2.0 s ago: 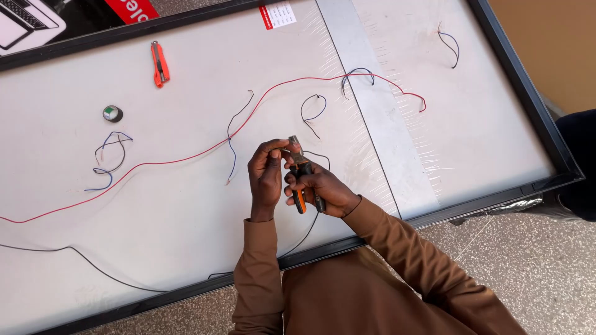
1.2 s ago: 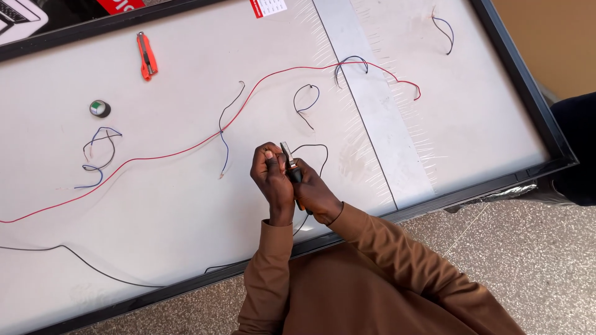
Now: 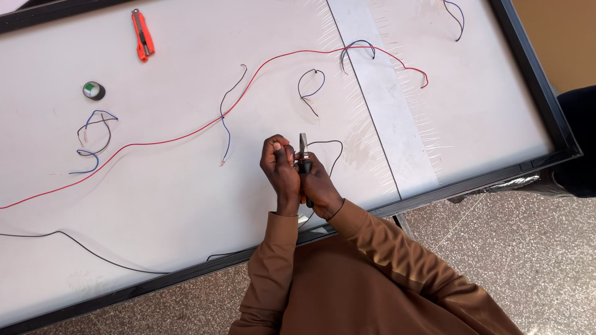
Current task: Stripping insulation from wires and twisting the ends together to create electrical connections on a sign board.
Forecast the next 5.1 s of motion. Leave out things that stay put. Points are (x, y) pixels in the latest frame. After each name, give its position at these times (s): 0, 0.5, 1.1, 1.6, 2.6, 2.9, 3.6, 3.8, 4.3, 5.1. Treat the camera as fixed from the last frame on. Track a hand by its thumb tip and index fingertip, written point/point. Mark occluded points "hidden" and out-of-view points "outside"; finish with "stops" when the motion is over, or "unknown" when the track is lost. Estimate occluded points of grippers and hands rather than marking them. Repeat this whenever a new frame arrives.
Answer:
orange and black pliers: (304, 165) (332, 168) (359, 165) stops
long black wire: (210, 256) (209, 259) (203, 262) (199, 264) (168, 271) (163, 274) (158, 279) (157, 282) (159, 278) (154, 273)
left hand: (277, 142)/(290, 144) (244, 131)/(243, 119) (301, 142)/(295, 129) (320, 141)/(325, 143) (332, 146)/(329, 146) (325, 148)/(326, 148) (330, 148)/(333, 161) (339, 144)/(340, 160) (338, 146)/(343, 156) (325, 162)/(334, 165)
right hand: (294, 179)/(293, 163) (320, 171)/(314, 153) (321, 137)/(316, 126) (326, 134)/(326, 127) (342, 138)/(331, 143) (333, 143)/(325, 144) (342, 137)/(328, 143) (345, 136)/(335, 142) (352, 133)/(342, 139) (341, 148)/(336, 146)

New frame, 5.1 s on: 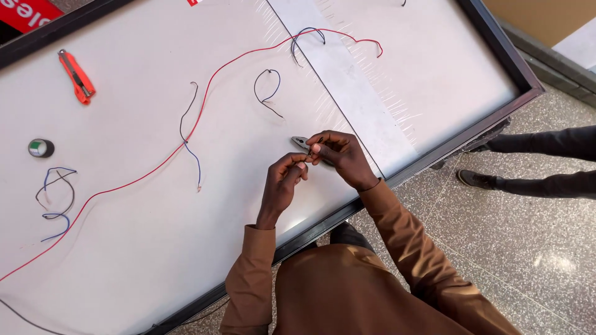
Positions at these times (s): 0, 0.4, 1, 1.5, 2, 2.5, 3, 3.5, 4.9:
orange and black pliers: (312, 149) (318, 150) (407, 98) (482, 37) (498, 37) (413, 71) (422, 70) stops
long black wire: (154, 325) (277, 182) (172, 241) (360, 99) (373, 156) (306, 136) (281, 119) (274, 102) (275, 109)
short blue and black wire pair: (404, 3) (404, 3) (404, 3) (404, 3) (404, 3) (404, 3) outside outside outside
left hand: (301, 164)/(311, 164) (277, 163)/(283, 165) (306, 117)/(310, 116) (454, 48)/(456, 51) (454, 55)/(452, 63) (387, 6)/(391, 6) outside outside outside/(416, 4)
right hand: (313, 146)/(308, 145) (320, 172)/(318, 139) (400, 113)/(388, 101) (456, 54)/(455, 46) (472, 41)/(463, 50) (415, 85)/(404, 66) outside outside outside

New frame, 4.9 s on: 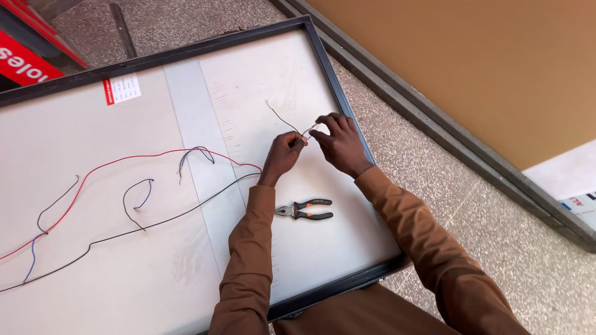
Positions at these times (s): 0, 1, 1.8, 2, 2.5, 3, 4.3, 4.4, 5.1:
long black wire: (91, 244) (87, 249) (82, 248) (81, 253) (80, 250) (79, 255) (84, 254) (88, 255) (92, 253)
left hand: (304, 139)/(306, 146) (298, 145)/(300, 152) (297, 150)/(299, 135) (296, 154)/(297, 143) (301, 154)/(298, 140) (303, 155)/(303, 151) (309, 156)/(315, 153) (309, 158)/(314, 158) (304, 158)/(307, 158)
right hand: (317, 136)/(313, 134) (311, 142)/(315, 141) (308, 137)/(310, 140) (307, 139)/(308, 139) (304, 144)/(310, 147) (307, 147)/(308, 149) (314, 152)/(318, 156) (317, 154)/(318, 159) (309, 155)/(309, 154)

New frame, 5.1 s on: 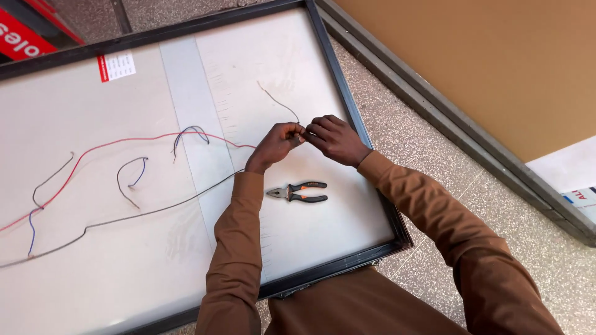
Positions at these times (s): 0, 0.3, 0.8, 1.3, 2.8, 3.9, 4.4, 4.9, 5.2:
long black wire: (87, 227) (79, 233) (81, 231) (71, 232) (74, 242) (72, 249) (72, 249) (71, 249) (72, 245)
left hand: (302, 140)/(305, 140) (305, 143)/(305, 142) (304, 139)/(305, 138) (294, 143)/(296, 146) (288, 136)/(291, 135) (296, 147)/(299, 147) (294, 148)/(297, 150) (293, 150)/(297, 151) (295, 153)/(300, 155)
right hand: (307, 137)/(307, 136) (310, 139)/(314, 139) (312, 137)/(310, 120) (305, 143)/(300, 141) (295, 134)/(295, 131) (303, 139)/(305, 147) (303, 147)/(304, 148) (308, 153)/(306, 146) (301, 148)/(307, 154)

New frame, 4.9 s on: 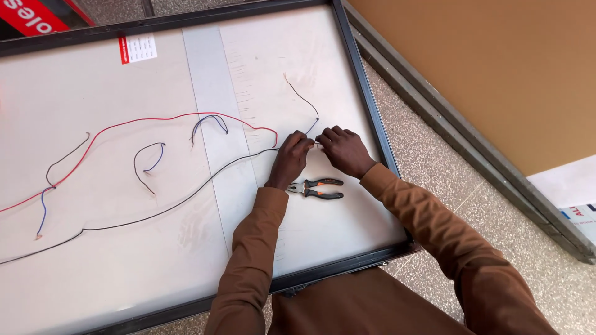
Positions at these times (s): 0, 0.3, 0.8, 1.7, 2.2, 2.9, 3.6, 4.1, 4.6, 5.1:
long black wire: (84, 229) (85, 224) (85, 228) (84, 229) (84, 231) (87, 226) (73, 234) (49, 243) (57, 241) (56, 241)
left hand: (309, 144)/(313, 146) (310, 148)/(315, 150) (309, 146)/(313, 147) (309, 146)/(311, 149) (309, 144)/(312, 146) (309, 145)/(312, 148) (289, 149)/(285, 151) (210, 162)/(198, 174) (195, 162)/(190, 176) (197, 159)/(188, 174)
right hand: (323, 149)/(322, 142) (317, 143)/(322, 150) (320, 146)/(319, 147) (318, 138)/(318, 145) (317, 142)/(323, 145) (319, 137)/(323, 140) (313, 145)/(312, 152) (295, 141)/(295, 143) (310, 191)/(313, 159) (307, 196)/(300, 197)

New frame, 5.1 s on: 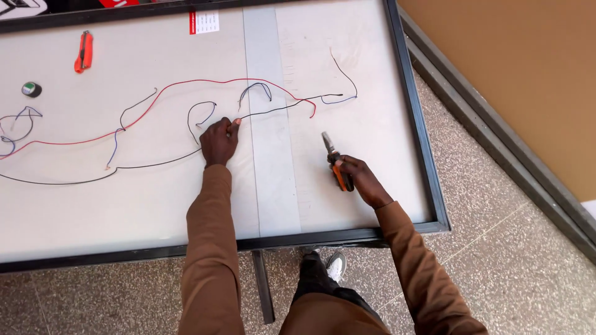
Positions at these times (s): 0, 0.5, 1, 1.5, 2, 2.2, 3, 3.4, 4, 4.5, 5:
orange and black pliers: (336, 163) (268, 163) (254, 149) (247, 143) (243, 127) (243, 124) (243, 120) (239, 122) (248, 115) (250, 118) (255, 120)
long black wire: (117, 167) (111, 160) (105, 172) (99, 173) (95, 162) (94, 159) (96, 153) (104, 126) (89, 85) (97, 97) (96, 108)
left hand: (238, 120)/(229, 133) (244, 118)/(235, 128) (229, 118)/(227, 131) (223, 113)/(220, 128) (224, 113)/(218, 122) (223, 111)/(217, 120) (216, 116)/(223, 122) (216, 91)/(222, 85) (226, 89)/(230, 91) (211, 95)/(230, 110) (243, 108)/(249, 109)
right hand: (334, 162)/(326, 165) (262, 166)/(261, 161) (244, 155)/(251, 142) (239, 148)/(246, 136) (237, 134)/(244, 123) (236, 130)/(241, 121) (234, 124)/(238, 117) (232, 126)/(234, 117) (243, 122)/(243, 112) (241, 125)/(245, 115) (247, 131)/(252, 116)

